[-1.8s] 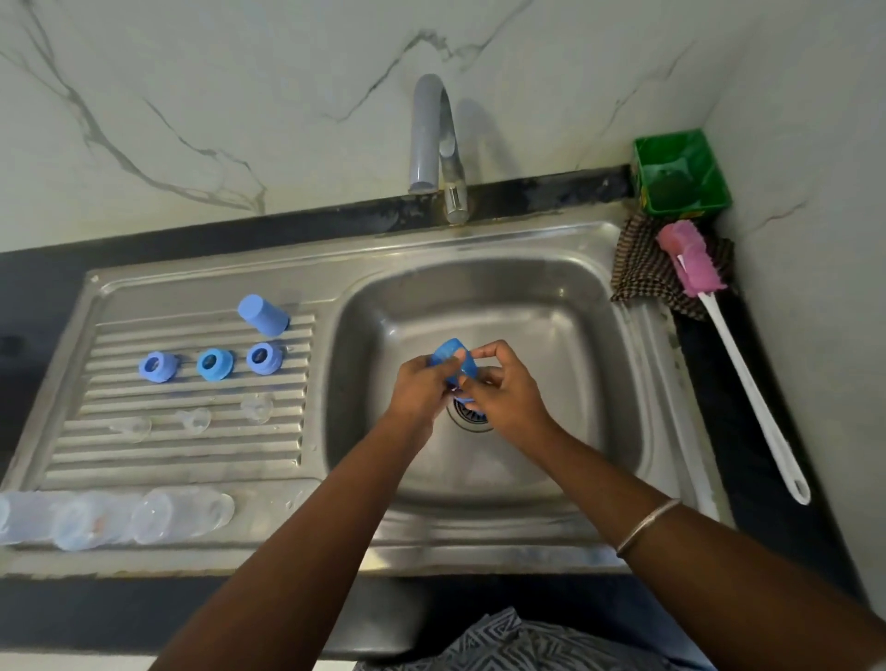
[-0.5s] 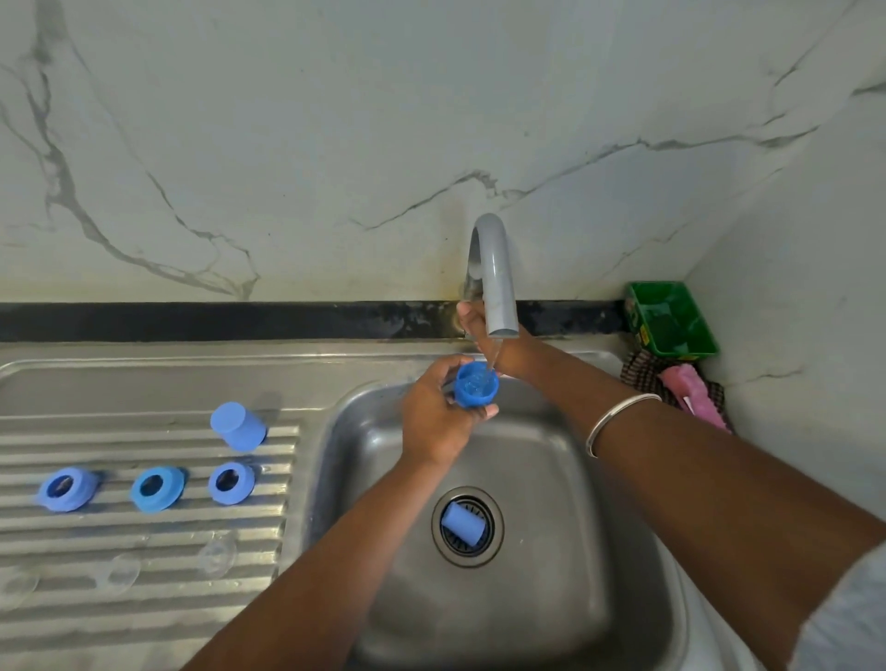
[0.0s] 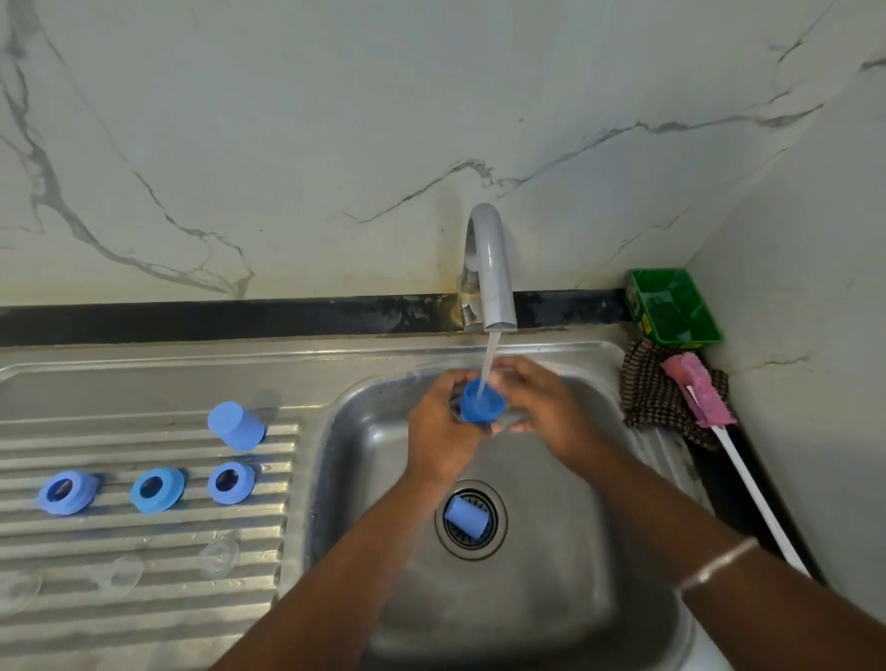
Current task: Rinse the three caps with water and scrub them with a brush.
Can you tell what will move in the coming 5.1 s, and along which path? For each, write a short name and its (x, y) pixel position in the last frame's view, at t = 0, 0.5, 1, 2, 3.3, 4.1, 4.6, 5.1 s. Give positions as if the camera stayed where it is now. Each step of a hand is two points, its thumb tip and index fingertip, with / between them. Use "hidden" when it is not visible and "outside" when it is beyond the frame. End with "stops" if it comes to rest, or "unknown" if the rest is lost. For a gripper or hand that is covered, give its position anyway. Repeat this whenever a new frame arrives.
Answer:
dark blue translucent bottle cap: (480, 403) (472, 407) (477, 427) (494, 416) (506, 515) (488, 521) (451, 537) (417, 528)
pink sponge bottle brush with white handle: (702, 397) (702, 397) (702, 397) (702, 397) (702, 397) (673, 402) (488, 511) (449, 565)
left hand: (500, 423)/(477, 382) (468, 392)/(467, 391) (451, 446)/(469, 443) (508, 392)/(495, 415) (506, 491)/(519, 493) (486, 475)/(487, 504) (430, 492)/(465, 519) (387, 491)/(440, 523)
right hand: (486, 374)/(483, 369) (463, 378)/(448, 392) (458, 451)/(474, 412) (462, 320)/(465, 312) (614, 436)/(609, 422) (672, 450)/(666, 389) (508, 558)/(494, 488) outside/(430, 573)

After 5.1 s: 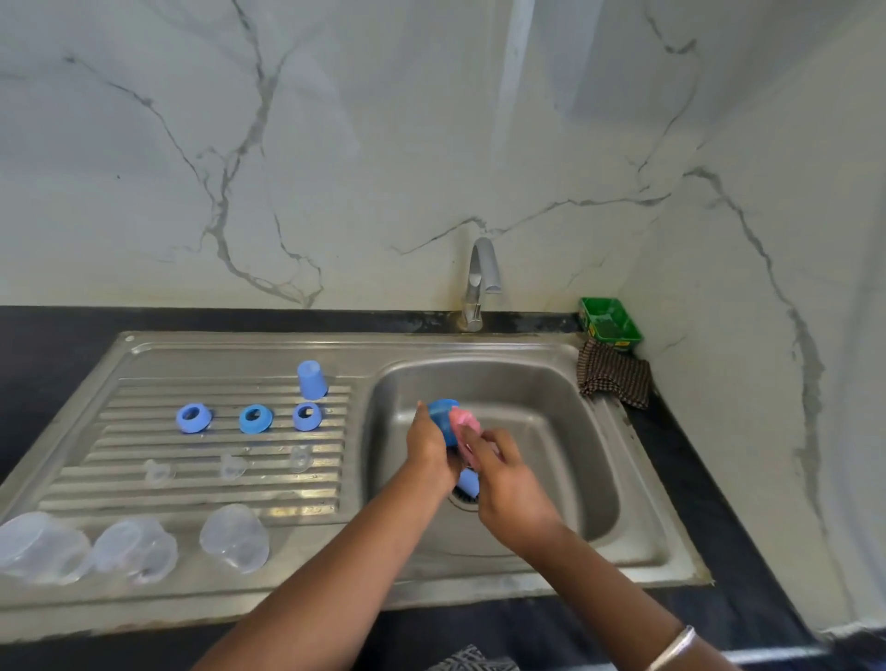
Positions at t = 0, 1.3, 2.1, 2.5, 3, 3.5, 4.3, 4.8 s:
dark blue translucent bottle cap: (443, 419) (469, 421) (457, 435) (452, 406) (443, 422) (450, 436) (456, 440) (458, 453)
pink sponge bottle brush with white handle: (465, 426) (472, 439) (470, 416) (463, 430) (470, 442) (468, 438) (473, 446) (476, 459)
left hand: (424, 396)/(458, 415) (458, 395)/(478, 429) (451, 395)/(483, 422) (439, 380)/(469, 410) (432, 401)/(455, 405) (447, 397)/(457, 426) (456, 401)/(454, 433) (446, 421)/(457, 448)
right hand: (484, 481)/(456, 421) (489, 490)/(467, 427) (475, 467)/(466, 403) (474, 475)/(462, 414) (465, 444)/(454, 430) (475, 454)/(464, 432) (470, 445)/(475, 458) (488, 464)/(476, 454)

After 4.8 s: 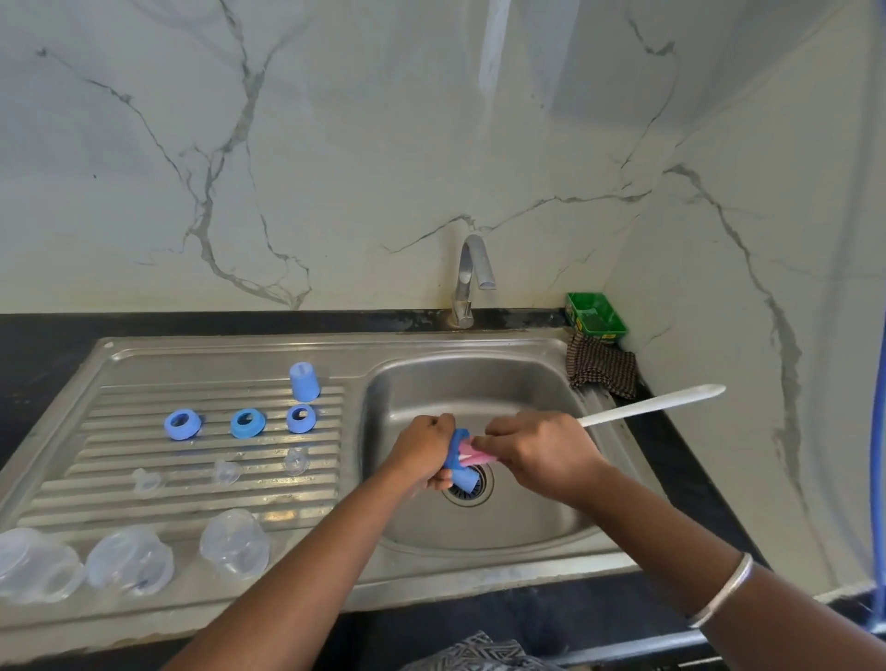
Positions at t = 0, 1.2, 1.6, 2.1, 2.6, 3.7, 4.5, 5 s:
dark blue translucent bottle cap: (457, 448) (472, 449) (507, 432) (495, 432) (495, 414) (473, 354) (470, 354) (469, 376)
pink sponge bottle brush with white handle: (478, 452) (492, 449) (521, 448) (578, 397) (612, 364) (634, 370) stops
left hand: (444, 417)/(456, 443) (463, 423)/(479, 442) (506, 409)/(506, 422) (487, 402)/(494, 422) (499, 394)/(499, 408) (471, 343)/(481, 348) (459, 337)/(478, 347) (465, 359)/(472, 374)
right hand: (488, 457)/(476, 448) (508, 448)/(492, 439) (522, 434)/(519, 447) (592, 399)/(589, 409) (627, 390)/(632, 365) (464, 294)/(463, 321) (477, 326)/(472, 330) (467, 356)/(461, 374)

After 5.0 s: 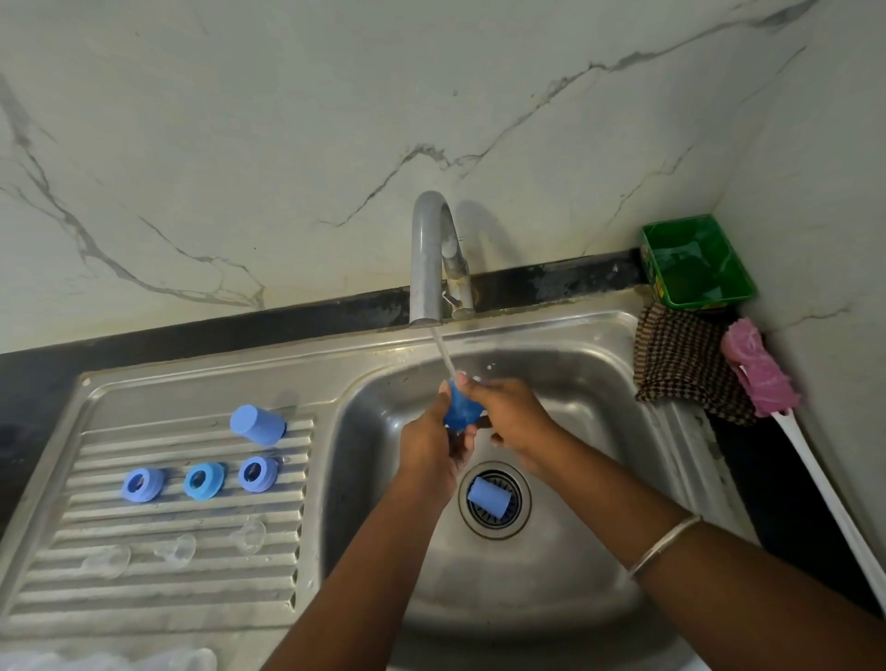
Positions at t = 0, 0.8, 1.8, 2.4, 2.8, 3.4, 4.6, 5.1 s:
dark blue translucent bottle cap: (462, 407) (466, 378) (482, 397) (476, 389) (465, 411) (470, 496) (332, 482) (179, 442)
left hand: (452, 386)/(466, 405) (428, 409)/(440, 409) (469, 385)/(473, 394) (471, 381)/(457, 369) (467, 411)/(453, 394) (464, 503)/(473, 510) (324, 550)/(331, 527) (316, 551)/(319, 531)
right hand: (458, 378)/(458, 396) (449, 397)/(459, 358) (474, 298)/(480, 278) (435, 288)/(453, 317) (485, 345)/(477, 354) (464, 484)/(475, 444) (318, 495)/(331, 460) (195, 443)/(169, 423)

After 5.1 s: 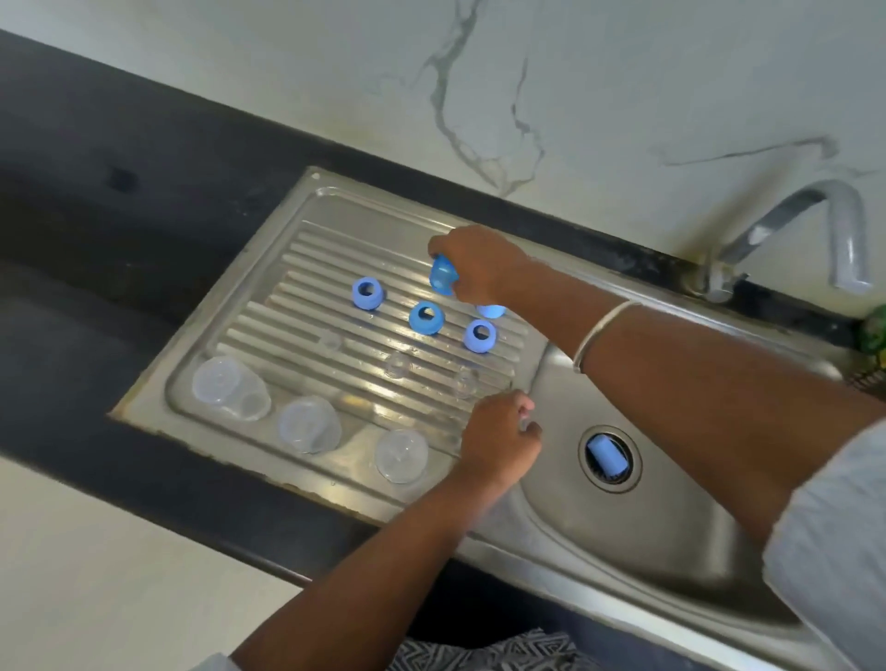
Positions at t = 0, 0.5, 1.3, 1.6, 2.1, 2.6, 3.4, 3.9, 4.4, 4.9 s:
light blue bottle cap: (606, 455) (606, 455) (606, 455) (605, 449) (614, 434) (624, 417) (661, 347) (665, 343) (666, 361) (637, 360)
chrome tap handle: (717, 279) (717, 279) (717, 279) (717, 279) (717, 279) (717, 279) (727, 276) (731, 275) (758, 280) (758, 280)
left hand: (531, 422)/(532, 409) (526, 424)/(529, 409) (543, 448)/(544, 416) (572, 443)/(571, 419) (593, 444)/(585, 426) (643, 407)/(634, 432) (735, 360)/(709, 338) (730, 362)/(722, 334) (723, 383)/(711, 346) (670, 331)/(675, 348)
right hand: (460, 283)/(437, 254) (454, 278)/(438, 261) (615, 427)/(617, 410) (615, 466)/(623, 434) (621, 462)/(603, 441) (665, 413)/(672, 419) (754, 262)/(716, 275) (729, 265)/(714, 299) (758, 347)/(740, 331) (676, 345)/(672, 356)

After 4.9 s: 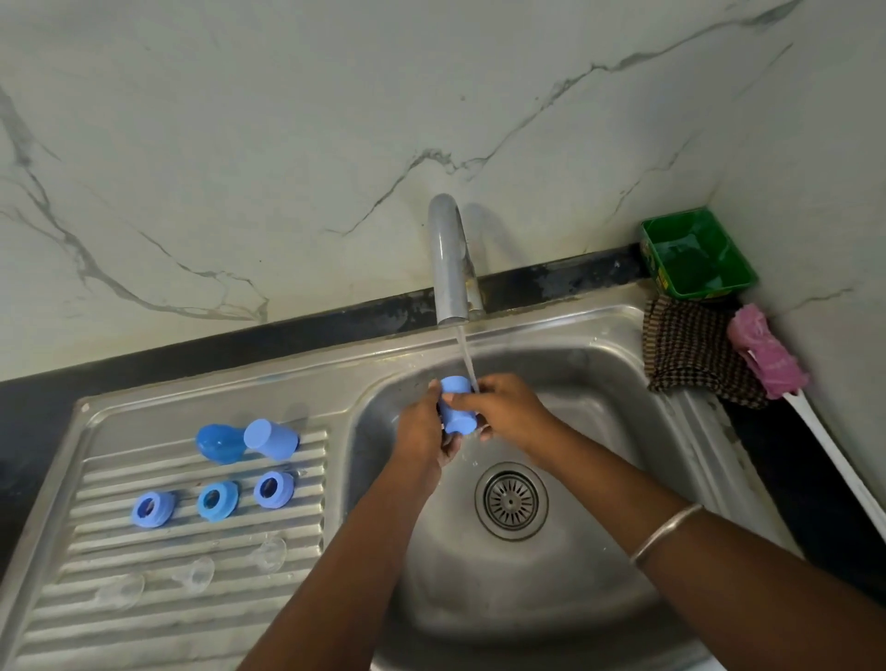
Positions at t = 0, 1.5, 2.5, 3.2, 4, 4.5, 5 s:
light blue bottle cap: (458, 404) (488, 408) (491, 422) (551, 499) (589, 521) (591, 524) (512, 537)
pink sponge bottle brush with white handle: (768, 354) (768, 354) (768, 354) (768, 354) (768, 354) (757, 343) (726, 375)
left hand: (438, 381)/(453, 394) (481, 393)/(491, 410) (467, 436)/(492, 404) (529, 491)/(552, 510) (590, 501)/(590, 510) (597, 493)/(576, 519) (503, 510)/(501, 509)
right hand: (444, 396)/(457, 401) (479, 425)/(491, 407) (481, 286)/(483, 334) (539, 479)/(533, 508) (576, 541)/(578, 518) (776, 406)/(783, 383) (730, 452)/(760, 383)

